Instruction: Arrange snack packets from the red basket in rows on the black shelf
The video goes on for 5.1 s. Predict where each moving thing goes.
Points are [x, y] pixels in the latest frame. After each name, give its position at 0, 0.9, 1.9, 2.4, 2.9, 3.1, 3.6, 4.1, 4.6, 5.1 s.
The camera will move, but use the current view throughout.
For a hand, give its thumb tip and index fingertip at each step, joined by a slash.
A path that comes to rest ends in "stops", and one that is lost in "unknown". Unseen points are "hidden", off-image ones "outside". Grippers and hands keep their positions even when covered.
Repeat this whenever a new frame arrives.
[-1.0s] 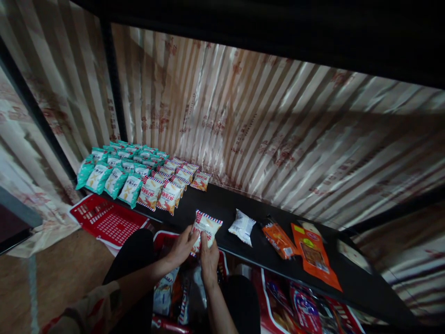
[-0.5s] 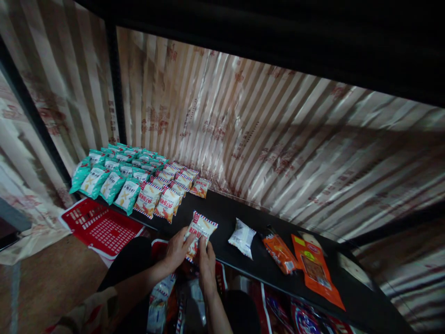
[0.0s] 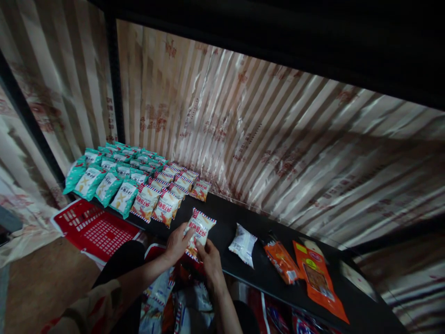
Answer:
white snack packet with red lettering and striped edges: [198, 232] [203, 215] [203, 199] [203, 192] [199, 192] [200, 191] [200, 191] [196, 195] stops
left hand: [192, 229]/[192, 229] [196, 212]/[195, 211] [196, 209]/[195, 200] [196, 210]/[197, 198] [195, 209]/[196, 199] [195, 209]/[196, 199] [195, 208]/[196, 199] [194, 210]/[197, 200] [196, 224]/[201, 217] [192, 247]/[202, 236]
right hand: [197, 242]/[196, 239] [200, 220]/[200, 222] [201, 206]/[201, 206] [201, 201]/[201, 201] [200, 200]/[207, 198] [201, 199]/[207, 197] [201, 198]/[202, 197] [201, 202]/[203, 200] [202, 219]/[201, 213] [209, 234]/[207, 225]

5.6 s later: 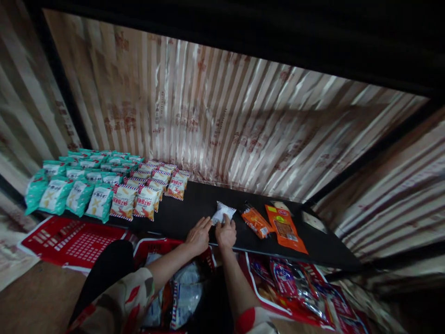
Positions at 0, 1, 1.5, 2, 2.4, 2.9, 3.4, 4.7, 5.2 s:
white snack packet with red lettering and striped edges: [223, 214] [201, 226] [191, 235] [190, 238] [190, 240] [185, 239] [182, 241] [175, 250] [170, 261]
left hand: [205, 235]/[214, 222] [187, 244]/[193, 228] [178, 248]/[187, 234] [171, 242]/[183, 230] [172, 238]/[183, 231] [186, 240]/[184, 227] [176, 246]/[186, 235] [176, 283]/[180, 247] [166, 288]/[174, 252]
right hand: [220, 223]/[223, 215] [196, 245]/[194, 231] [200, 244]/[200, 240] [208, 246]/[203, 247] [208, 246]/[197, 244] [202, 247]/[194, 249] [200, 245]/[189, 247] [185, 253]/[176, 250] [179, 263]/[170, 263]

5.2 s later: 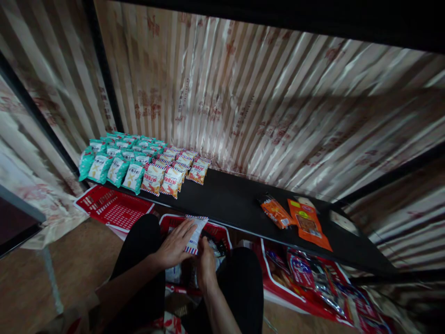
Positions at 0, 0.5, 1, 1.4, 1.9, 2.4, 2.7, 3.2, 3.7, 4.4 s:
white snack packet with red lettering and striped edges: [194, 233] [190, 240] [187, 248] [190, 251] [194, 245] [197, 234] [199, 231] [202, 222] [199, 218] [200, 211]
left hand: [190, 253]/[198, 226] [190, 245]/[193, 230] [190, 248]/[195, 239] [193, 248]/[197, 242] [196, 239]/[197, 235] [195, 224]/[195, 228] [197, 222]/[198, 221] [199, 223]/[199, 218] [195, 220]/[194, 214] [193, 214]/[194, 209]
right hand: [203, 235]/[194, 235] [196, 242]/[197, 239] [195, 246]/[192, 231] [192, 250]/[192, 231] [198, 240]/[198, 232] [205, 230]/[202, 230] [206, 226]/[202, 230] [210, 219]/[204, 223] [210, 215]/[200, 218] [199, 216]/[202, 212]

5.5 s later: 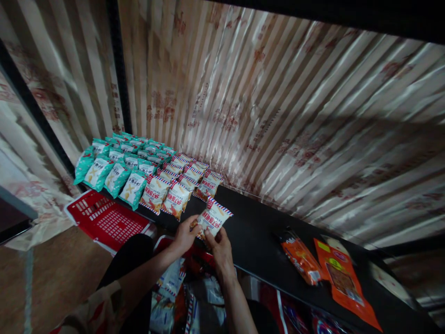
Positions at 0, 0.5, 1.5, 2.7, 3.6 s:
white snack packet with red lettering and striped edges: [213, 219] [212, 205] [209, 194] [207, 192] [202, 198]
left hand: [199, 226]/[201, 217] [199, 213]/[200, 206] [200, 220]/[204, 202] [199, 217]/[201, 202] [198, 235]/[206, 228]
right hand: [207, 230]/[210, 224] [206, 215]/[209, 211] [205, 203]/[207, 200] [204, 202]/[209, 198] [207, 228]/[204, 221]

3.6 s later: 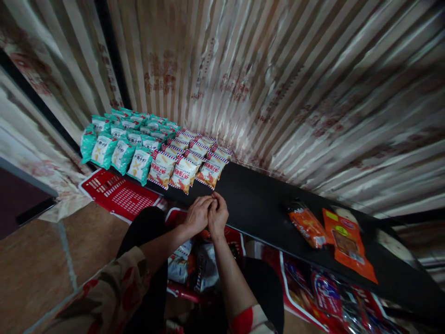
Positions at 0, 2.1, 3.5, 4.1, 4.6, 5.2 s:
white snack packet with red lettering and striped edges: hidden [191, 236] [191, 241] [192, 244] [196, 245] [202, 244]
left hand: [208, 207]/[215, 200] [190, 248]/[192, 234] [190, 238]/[193, 232] [197, 235]/[195, 234] [202, 236]/[198, 237] [204, 233]/[203, 226]
right hand: [216, 200]/[213, 194] [198, 237]/[193, 235] [203, 239]/[197, 232] [202, 241]/[197, 234] [201, 242]/[199, 238] [213, 239]/[206, 239]

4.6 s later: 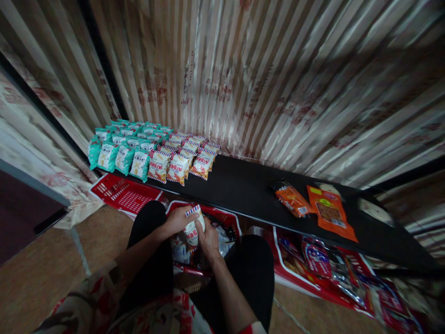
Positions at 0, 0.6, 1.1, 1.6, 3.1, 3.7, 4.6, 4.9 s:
white snack packet with red lettering and striped edges: [194, 225] [199, 223] [201, 221] [202, 217] [196, 207] [202, 199] [205, 181] [204, 177]
left hand: [198, 215]/[195, 217] [199, 211]/[198, 208] [202, 210]/[199, 210] [202, 216]/[200, 210] [193, 206]/[193, 204] [192, 206]/[193, 199] [193, 189]/[194, 183] [193, 186]/[194, 180]
right hand: [198, 221]/[197, 220] [208, 217]/[204, 221] [210, 216]/[205, 220] [211, 214]/[206, 219] [195, 214]/[198, 206] [198, 207]/[202, 202] [200, 188]/[204, 186] [200, 185]/[204, 182]

